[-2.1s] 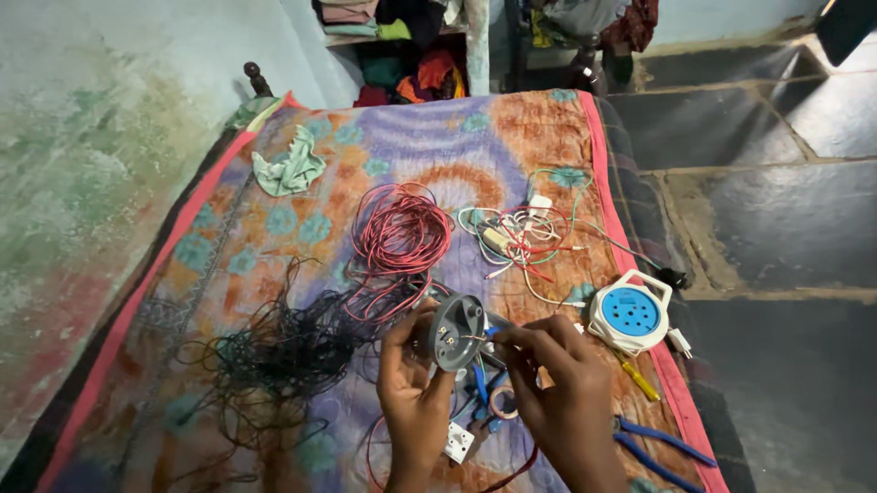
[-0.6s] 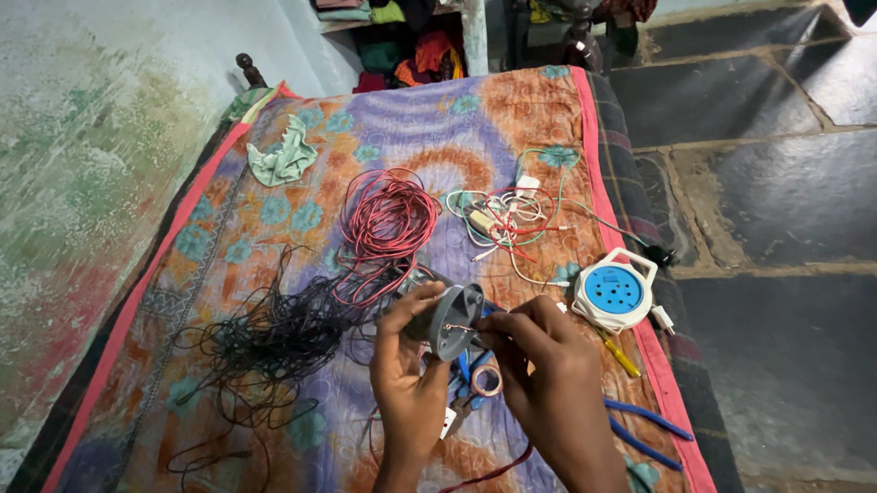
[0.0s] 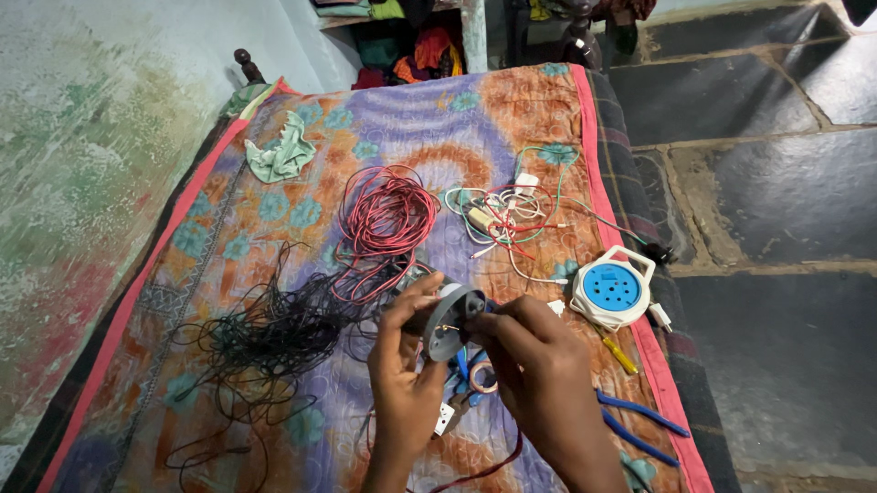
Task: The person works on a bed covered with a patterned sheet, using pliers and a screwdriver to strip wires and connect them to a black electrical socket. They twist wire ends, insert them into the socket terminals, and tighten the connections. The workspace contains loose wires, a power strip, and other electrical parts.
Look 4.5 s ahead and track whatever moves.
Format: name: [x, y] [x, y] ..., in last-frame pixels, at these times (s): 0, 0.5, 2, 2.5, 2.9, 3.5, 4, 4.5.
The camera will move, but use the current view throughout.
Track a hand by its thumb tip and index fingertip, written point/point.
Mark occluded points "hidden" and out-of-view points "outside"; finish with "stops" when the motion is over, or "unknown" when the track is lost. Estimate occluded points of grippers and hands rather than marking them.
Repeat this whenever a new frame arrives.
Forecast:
round dark grey bulb socket: [449, 322] [459, 323] [431, 310] [443, 318] [438, 317] [436, 348] [432, 363] [436, 362]
red and black wire with stripped ends: [510, 459] [503, 458] [480, 446] [495, 450] [500, 434] [501, 434] [489, 444] [359, 419]
left hand: [455, 336]/[433, 299] [458, 347]/[449, 301] [420, 315]/[411, 294] [436, 324]/[427, 298] [425, 321]/[411, 293] [447, 325]/[448, 311] [423, 324]/[431, 314] [421, 328]/[436, 323]
right hand: [483, 343]/[475, 323] [478, 336]/[474, 317] [464, 332]/[469, 309] [458, 343]/[458, 317] [479, 328]/[474, 305] [463, 329]/[458, 318] [439, 338]/[443, 323] [438, 334]/[442, 329]

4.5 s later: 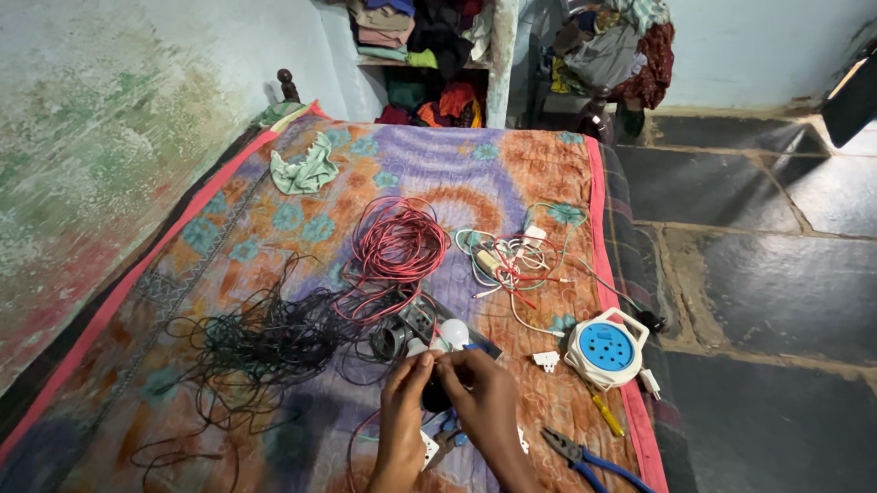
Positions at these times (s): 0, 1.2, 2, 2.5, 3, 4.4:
round dark grey bulb socket: [436, 393] [448, 386] stops
left hand: [425, 357]/[439, 355] [444, 356]/[447, 348] [444, 353]/[443, 355] [443, 361]/[440, 356] [440, 361]/[436, 361] [445, 355]/[442, 352]

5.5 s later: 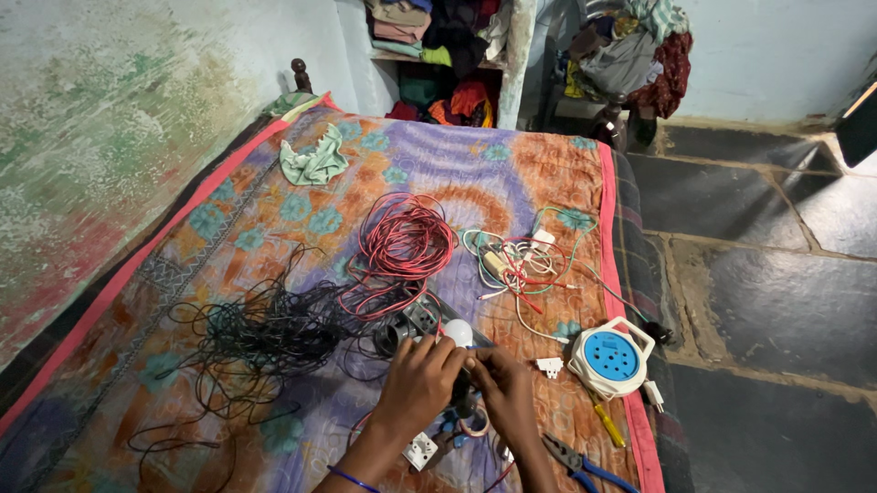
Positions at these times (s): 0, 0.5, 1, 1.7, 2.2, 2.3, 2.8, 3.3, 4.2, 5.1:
left hand: [454, 365]/[458, 353] [461, 359]/[454, 360] [455, 343]/[444, 352] [460, 360]/[454, 360] [452, 333]/[454, 358] [451, 338]/[448, 337] [460, 358]/[454, 358] [460, 352]/[457, 368] [465, 356]/[456, 357] [458, 359]/[454, 352]

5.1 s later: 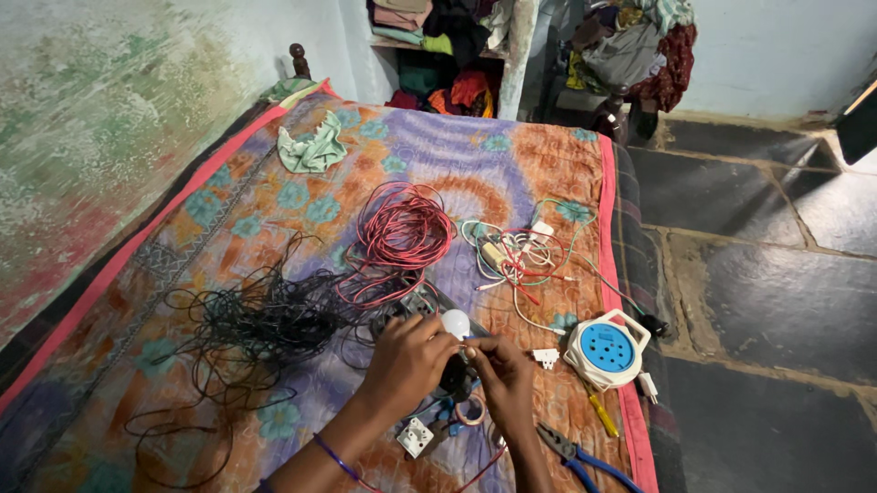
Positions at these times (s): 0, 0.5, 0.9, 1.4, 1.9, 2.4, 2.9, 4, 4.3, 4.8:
round dark grey bulb socket: [455, 373] [454, 372] [451, 372] [456, 369] [457, 371] [455, 367] [455, 368] [430, 365] [424, 367] [432, 361]
red and black wire with stripped ends: [482, 470] [481, 469] [484, 468] [487, 466] [487, 466] [487, 466] [486, 466] [465, 486] [465, 485] [463, 470]
left hand: [456, 348]/[452, 341] [459, 347]/[447, 349] [455, 335]/[445, 349] [456, 342]/[452, 338] [460, 346]/[450, 348] [455, 330]/[445, 341] [455, 342]/[450, 341] [399, 341]/[392, 326] [433, 360]/[442, 350] [423, 350]/[442, 345]

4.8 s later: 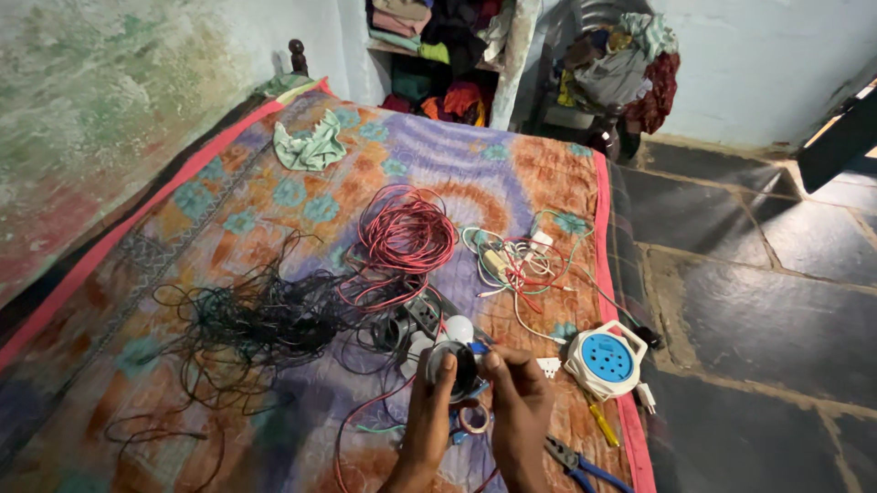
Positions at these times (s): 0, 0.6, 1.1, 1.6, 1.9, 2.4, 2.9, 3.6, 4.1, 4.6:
round dark grey bulb socket: [452, 368] [441, 358] [429, 357] [430, 358] [431, 357] hidden hidden hidden hidden hidden
red and black wire with stripped ends: [486, 479] [473, 446] [334, 391] [339, 392] [340, 390] [343, 404] [463, 476] [454, 416] [436, 415] [447, 417]
blue-handled wire stripper: [478, 349] [478, 349] [478, 349] [478, 349] [478, 349] [478, 349] [478, 349] [479, 364] [496, 353] [471, 355]
left hand: [445, 357]/[460, 352] [441, 378]/[447, 348] [442, 376]/[416, 344] [435, 378]/[412, 352] [434, 379]/[413, 350] [435, 354]/[425, 329] [441, 355]/[441, 352] [415, 336]/[419, 337] [418, 340]/[423, 336] [426, 339]/[431, 342]
right hand: [495, 361]/[489, 357] [482, 359]/[483, 351] [458, 368]/[453, 346] [457, 370]/[457, 352] [458, 368]/[458, 350] [469, 367]/[472, 359] [454, 374]/[459, 366] [468, 394]/[481, 386] [510, 360]/[514, 367] [461, 397]/[465, 360]

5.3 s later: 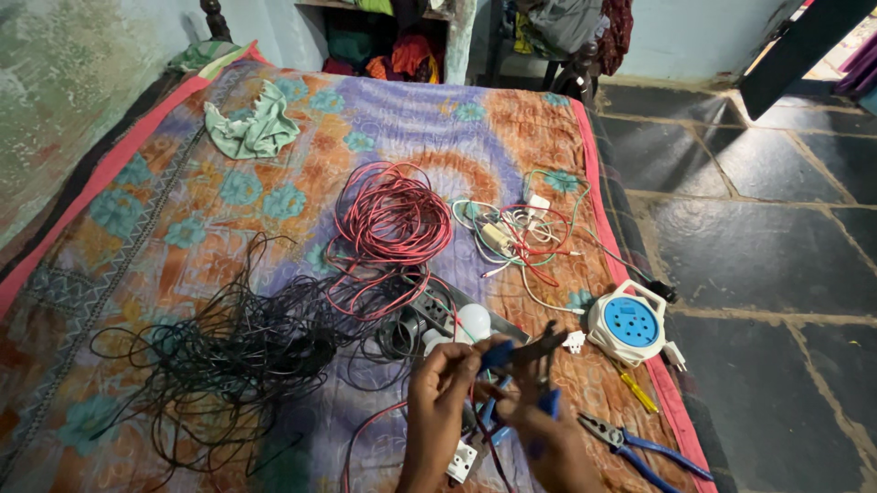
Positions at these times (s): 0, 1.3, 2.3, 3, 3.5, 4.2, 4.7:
red and black wire with stripped ends: [486, 438] [352, 437] stops
blue-handled wire stripper: [534, 363] [514, 375] [520, 376] [514, 377] [498, 373] [523, 366] [515, 366]
left hand: [475, 354]/[480, 356] [486, 374]/[484, 367] [481, 377]/[485, 362] [479, 369]/[483, 366] [477, 361]/[478, 360] [466, 361]/[469, 358] [475, 367]/[477, 373]
right hand: [509, 406]/[508, 349] [519, 414]/[527, 337] [527, 420]/[535, 338] [511, 420]/[509, 384] [494, 417]/[495, 350] [530, 405]/[530, 347] [527, 404]/[515, 338]

